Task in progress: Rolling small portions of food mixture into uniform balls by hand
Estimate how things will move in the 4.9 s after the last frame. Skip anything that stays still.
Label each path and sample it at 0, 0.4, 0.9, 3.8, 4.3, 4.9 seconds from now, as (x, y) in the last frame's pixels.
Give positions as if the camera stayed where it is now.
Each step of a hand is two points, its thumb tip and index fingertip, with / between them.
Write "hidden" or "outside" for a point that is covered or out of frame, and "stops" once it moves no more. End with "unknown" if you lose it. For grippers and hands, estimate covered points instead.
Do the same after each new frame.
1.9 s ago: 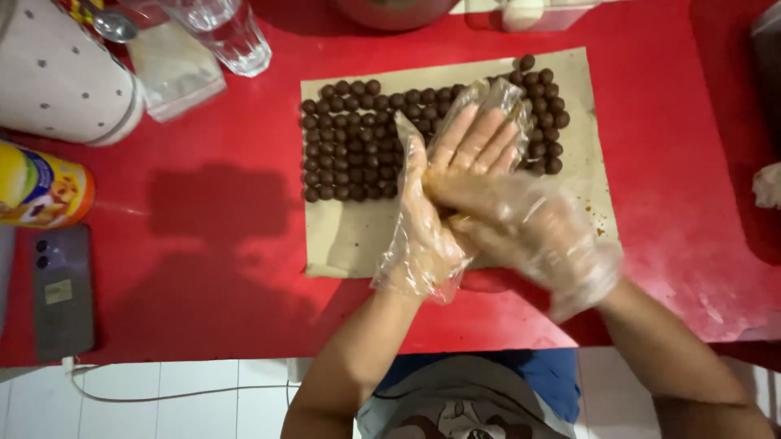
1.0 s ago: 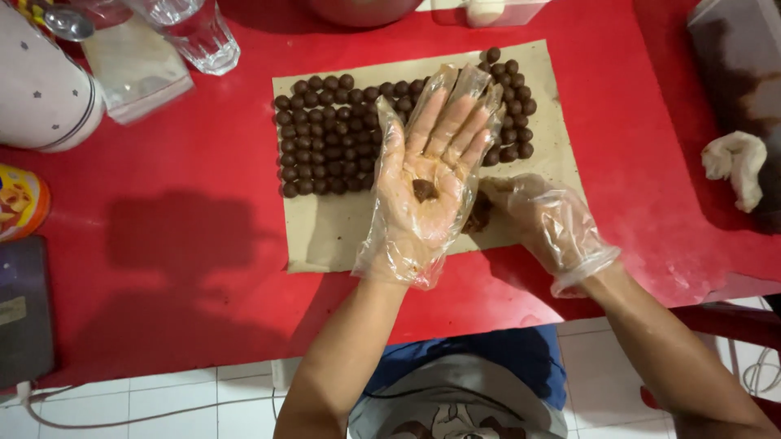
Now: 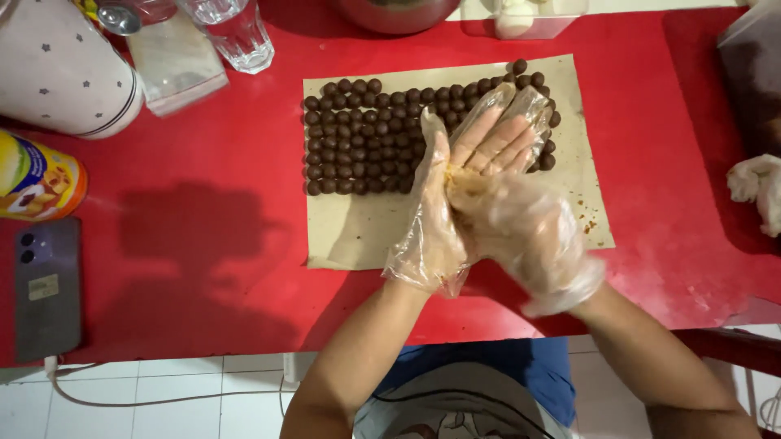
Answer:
left hand: (431, 130)/(499, 107) (418, 123)/(503, 99) (410, 137)/(477, 106) (430, 136)/(506, 117) (406, 128)/(472, 102) (425, 129)/(506, 109)
right hand: (473, 219)/(458, 194) (461, 227)/(445, 192) (460, 235)/(455, 203) (463, 226)/(443, 193) (537, 258)/(481, 234) (465, 261)/(461, 196)

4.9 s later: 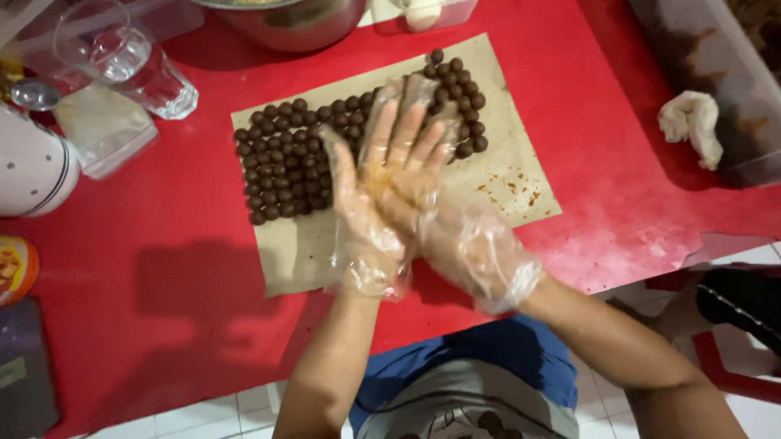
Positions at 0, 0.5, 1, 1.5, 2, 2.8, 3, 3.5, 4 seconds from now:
left hand: (331, 141)/(397, 105) (332, 142)/(400, 99) (347, 142)/(414, 104) (341, 144)/(401, 109) (386, 143)/(410, 115) (355, 137)/(379, 111) stops
right hand: (412, 258)/(384, 197) (413, 260)/(370, 205) (459, 220)/(405, 201) (417, 221)/(400, 195) (422, 218)/(407, 200) (466, 202)/(438, 186) (466, 211)/(456, 198) (464, 213)/(459, 205) (471, 222)/(481, 221)

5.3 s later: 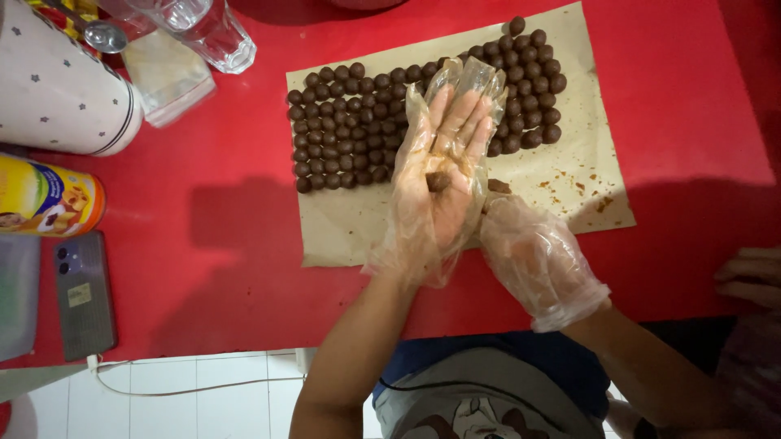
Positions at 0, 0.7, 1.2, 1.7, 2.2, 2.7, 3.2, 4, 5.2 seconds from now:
small brown dough ball: (437, 182) (437, 188) hidden hidden hidden hidden (418, 201) (439, 191) hidden
left hand: (420, 119)/(450, 92) (395, 122)/(453, 91) (402, 120)/(472, 82) (370, 117)/(441, 69) (363, 125)/(439, 68) (375, 118)/(448, 68) (362, 119)/(440, 69) (380, 119)/(454, 74) (363, 123)/(441, 65)
right hand: (468, 139)/(457, 140) (548, 234)/(547, 220) (468, 236)/(478, 200) (440, 275)/(459, 220) (418, 265)/(436, 201) (402, 255)/(402, 194) (445, 239)/(427, 167) (454, 230)/(428, 168) (437, 249)/(437, 181)

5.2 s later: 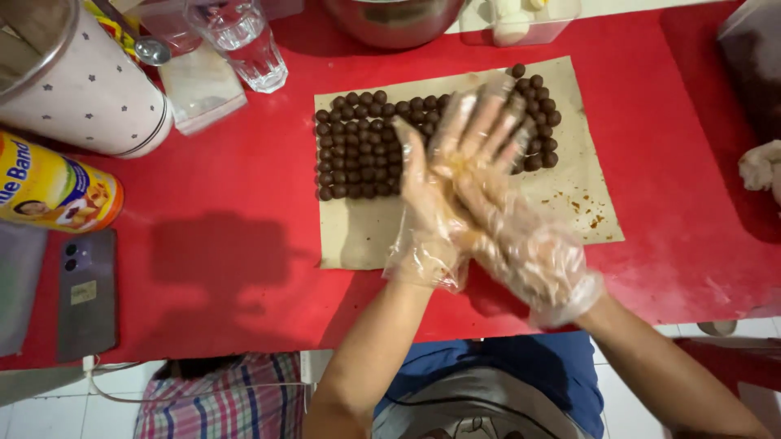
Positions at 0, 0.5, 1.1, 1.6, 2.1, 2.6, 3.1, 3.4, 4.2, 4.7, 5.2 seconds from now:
left hand: (400, 132)/(467, 89) (409, 138)/(466, 93) (411, 136)/(474, 100) (414, 131)/(485, 99) (416, 129)/(476, 94) (409, 129)/(475, 90) (410, 129)/(473, 92) (414, 130)/(480, 95) (411, 127)/(483, 91) (396, 125)/(472, 87) (413, 125)/(478, 91)
right hand: (455, 251)/(457, 189) (442, 276)/(433, 212) (476, 278)/(458, 212) (455, 252)/(452, 182) (502, 225)/(484, 152) (454, 259)/(455, 189) (456, 239)/(445, 169) (465, 272)/(450, 200) (502, 226)/(487, 176) (470, 253)/(464, 183) (489, 267)/(502, 200)

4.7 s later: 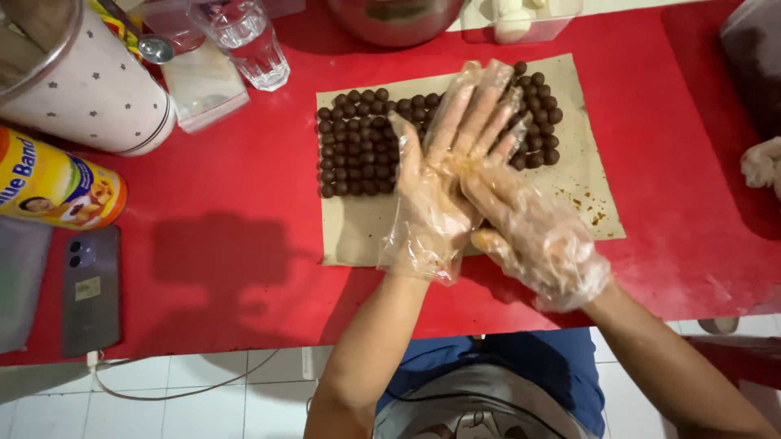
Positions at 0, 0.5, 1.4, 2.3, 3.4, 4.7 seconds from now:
small brown dough ball: (466, 187) (463, 185) hidden (567, 124) stops
left hand: (399, 121)/(475, 84) (415, 121)/(481, 89) (411, 129)/(463, 77) (420, 121)/(457, 82) (416, 121)/(455, 92) (426, 124)/(466, 100)
right hand: (472, 250)/(466, 179) (491, 262)/(504, 196) (495, 185)/(496, 156) (569, 131)/(573, 100) (571, 105)/(573, 94) (567, 97)/(571, 84)

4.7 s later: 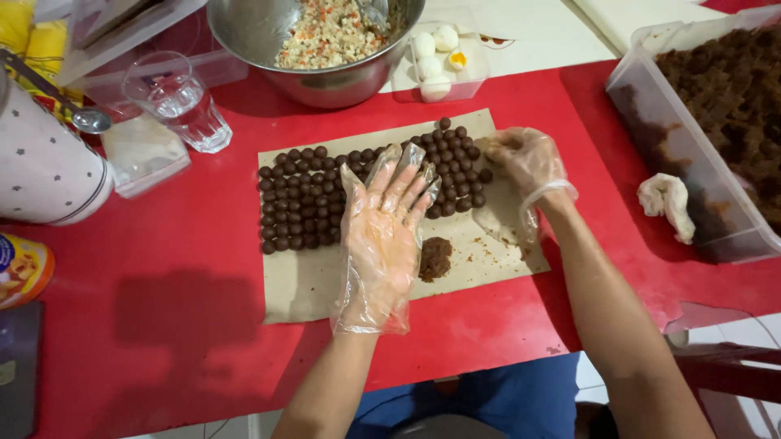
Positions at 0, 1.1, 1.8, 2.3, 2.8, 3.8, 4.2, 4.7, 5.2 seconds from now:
left hand: (351, 185)/(389, 160) (426, 215)/(428, 201) (401, 177)/(400, 165) (407, 190)/(417, 176) (360, 176)/(412, 156) (332, 184)/(390, 146) (336, 180)/(400, 144) (314, 186)/(377, 143) (331, 187)/(395, 149)
right hand: (487, 148)/(490, 137) (439, 202)/(435, 182) (423, 256)/(433, 229) (413, 208)/(401, 183) (435, 318)/(392, 246) (396, 325)/(352, 251) (369, 284)/(358, 222) (371, 310)/(360, 232) (379, 305)/(363, 237)

